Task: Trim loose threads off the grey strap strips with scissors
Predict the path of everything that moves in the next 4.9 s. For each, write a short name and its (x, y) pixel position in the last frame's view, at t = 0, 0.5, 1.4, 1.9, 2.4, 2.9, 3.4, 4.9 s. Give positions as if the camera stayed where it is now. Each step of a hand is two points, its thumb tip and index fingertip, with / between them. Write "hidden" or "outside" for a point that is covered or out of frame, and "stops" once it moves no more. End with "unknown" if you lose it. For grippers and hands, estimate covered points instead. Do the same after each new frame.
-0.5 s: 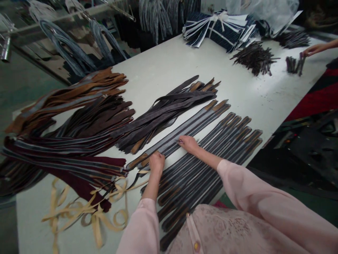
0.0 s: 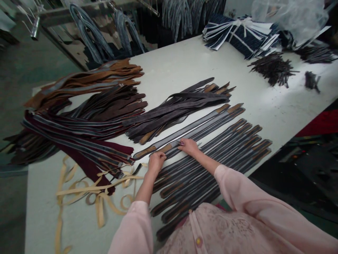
small metal scissors: (180, 144) (178, 145) (157, 158) (155, 160) (157, 167) (152, 169) (154, 169) (227, 124)
long dark tape with yellow backing: (106, 192) (94, 191) (86, 210) (102, 200) (102, 203) (106, 203) (96, 209) (122, 180)
left hand: (165, 157)/(166, 157) (124, 182)/(122, 183) (100, 198)/(98, 200) (102, 176)/(100, 184) (100, 177)/(96, 187) (100, 183)/(96, 193) (91, 184)/(88, 195) (160, 157)/(157, 161)
right hand: (178, 148)/(181, 145) (176, 150)/(180, 146) (155, 164)/(160, 158) (152, 166)/(160, 158) (159, 170)/(161, 166) (153, 175)/(155, 170) (153, 174)/(154, 169) (228, 128)/(220, 126)

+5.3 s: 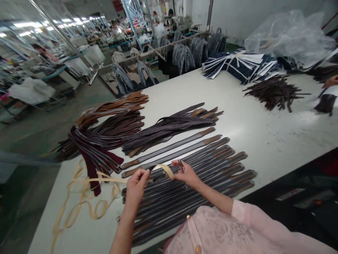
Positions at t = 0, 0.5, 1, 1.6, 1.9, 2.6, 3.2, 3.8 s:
small metal scissors: (181, 167) (183, 167) (183, 170) (200, 165) (214, 144) (224, 129) (220, 132) (214, 131)
long dark tape with yellow backing: (103, 185) (95, 195) (93, 195) (117, 178) (130, 171) (178, 150) (175, 151) (175, 151)
left hand: (150, 172)/(150, 178) (147, 185)/(147, 190) (164, 177)/(168, 167) (188, 166)/(189, 169) (189, 162)/(187, 164) (174, 153)/(172, 156) stops
right hand: (174, 177)/(173, 163) (177, 180)/(171, 165) (176, 180)/(173, 172) (191, 166)/(190, 164) (206, 146)/(206, 149) (220, 132)/(220, 134) (219, 132)/(219, 134) (212, 133)/(213, 133)

